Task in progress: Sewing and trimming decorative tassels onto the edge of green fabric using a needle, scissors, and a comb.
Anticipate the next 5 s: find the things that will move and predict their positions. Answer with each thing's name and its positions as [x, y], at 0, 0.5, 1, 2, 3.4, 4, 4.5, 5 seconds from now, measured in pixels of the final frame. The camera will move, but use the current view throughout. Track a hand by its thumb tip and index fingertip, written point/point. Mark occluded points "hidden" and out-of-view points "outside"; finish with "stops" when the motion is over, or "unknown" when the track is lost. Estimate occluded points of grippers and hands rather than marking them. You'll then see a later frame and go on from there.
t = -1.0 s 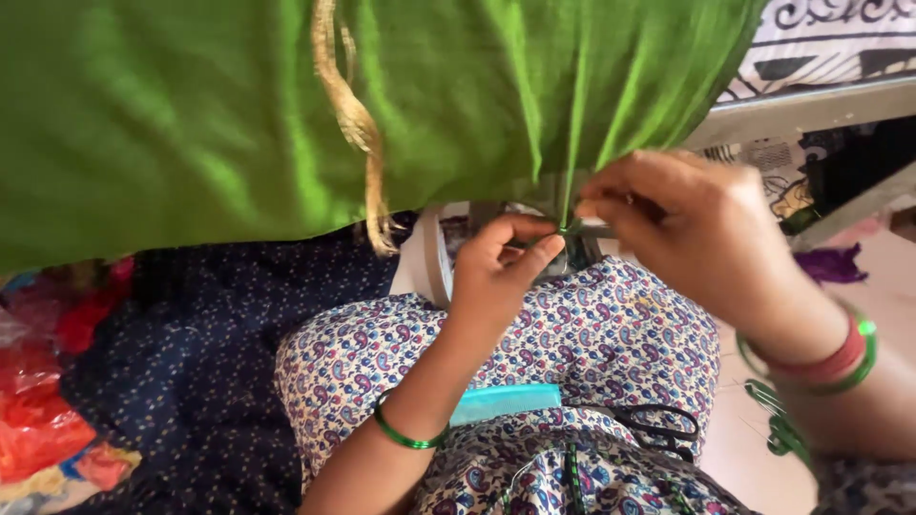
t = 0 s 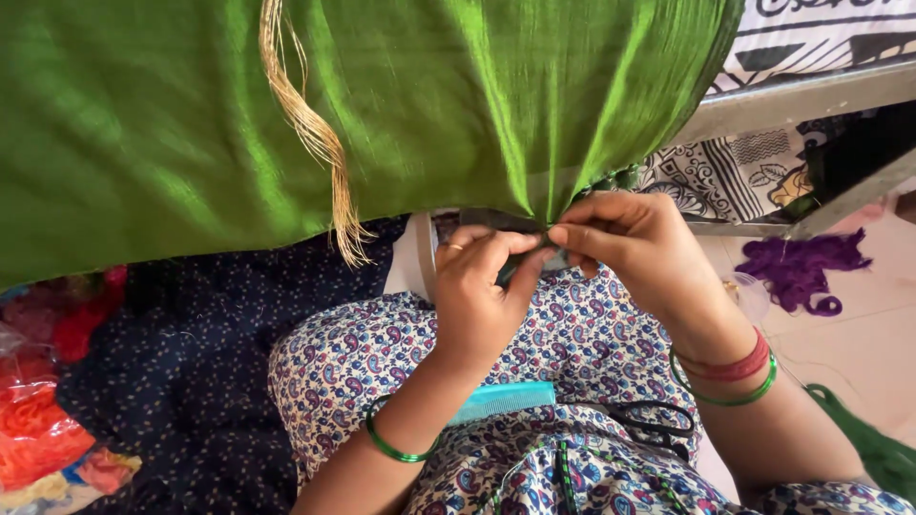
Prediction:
single thin gold thread: hidden hidden hidden hidden [564, 232] [552, 237] [542, 233] [544, 233]
left hand: [545, 252]/[531, 241] [536, 249]/[525, 240] [541, 258]/[531, 252] [538, 247]/[538, 245] [547, 258]/[582, 218] [517, 249]/[532, 220] [521, 243]/[512, 238] [511, 248]/[523, 221]
right hand: [562, 235]/[558, 235] [562, 237]/[562, 239] [554, 236]/[557, 233] [567, 245]/[556, 220] [575, 252]/[569, 239] [569, 248]/[573, 235] stops

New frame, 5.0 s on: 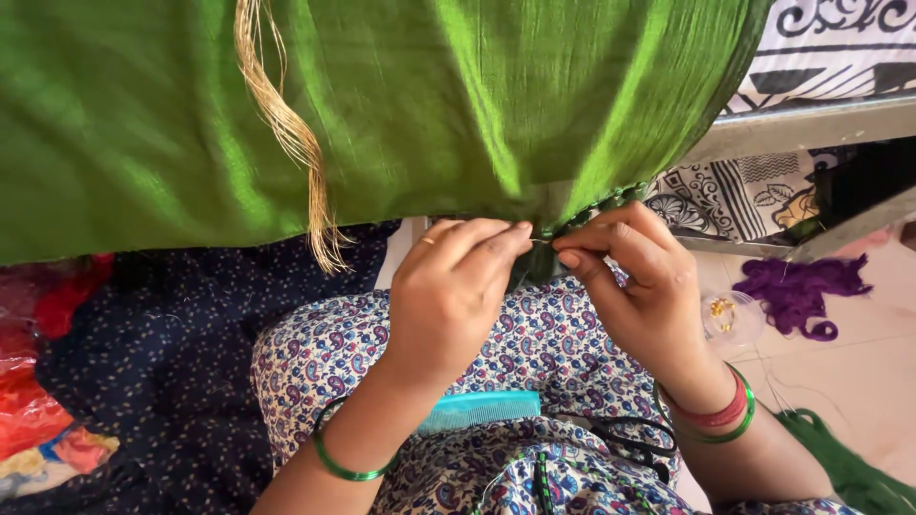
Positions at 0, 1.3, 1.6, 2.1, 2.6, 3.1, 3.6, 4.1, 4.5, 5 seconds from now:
black-handled metal scissors: [601, 428] [601, 428] [601, 428] [601, 428] [601, 428] [601, 428] [601, 428] [601, 428] [623, 448] [638, 375]
single thin gold thread: [544, 240] [552, 249] [554, 251] [558, 254] [563, 258] [558, 249] [542, 240] [537, 244] [524, 232] [509, 217]
left hand: [510, 253]/[523, 228] [547, 261]/[549, 249] [535, 247]/[536, 243] [527, 262]/[517, 249] [542, 270]/[534, 263] [530, 252]/[517, 254] [519, 259]/[512, 259] [526, 262]/[521, 259] [507, 210]/[503, 209] [494, 228]/[491, 228]
right hand: [564, 251]/[566, 241] [580, 249]/[564, 235] [562, 239]/[564, 193] [549, 257]/[536, 234] [581, 241]/[586, 233] [594, 255]/[597, 253] [582, 266]/[580, 261] [603, 417]/[590, 399] [690, 497]/[665, 455] [680, 451]/[681, 430]

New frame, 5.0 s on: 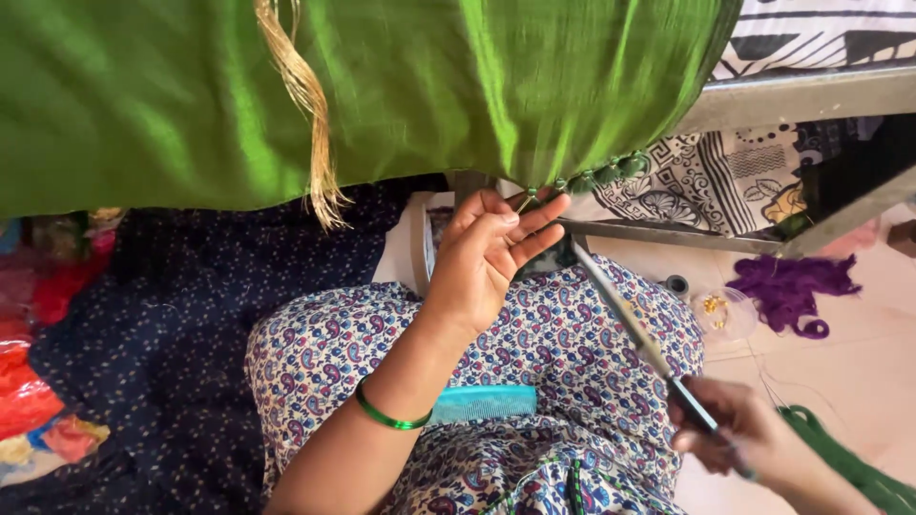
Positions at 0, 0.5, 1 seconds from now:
black-handled metal scissors: [658, 360] [635, 309] [730, 299]
left hand: [509, 215]/[506, 215] [502, 219]/[502, 219] [548, 193]/[551, 199]
right hand: [680, 444]/[680, 424] [660, 388]/[671, 369] [753, 382]/[786, 345]

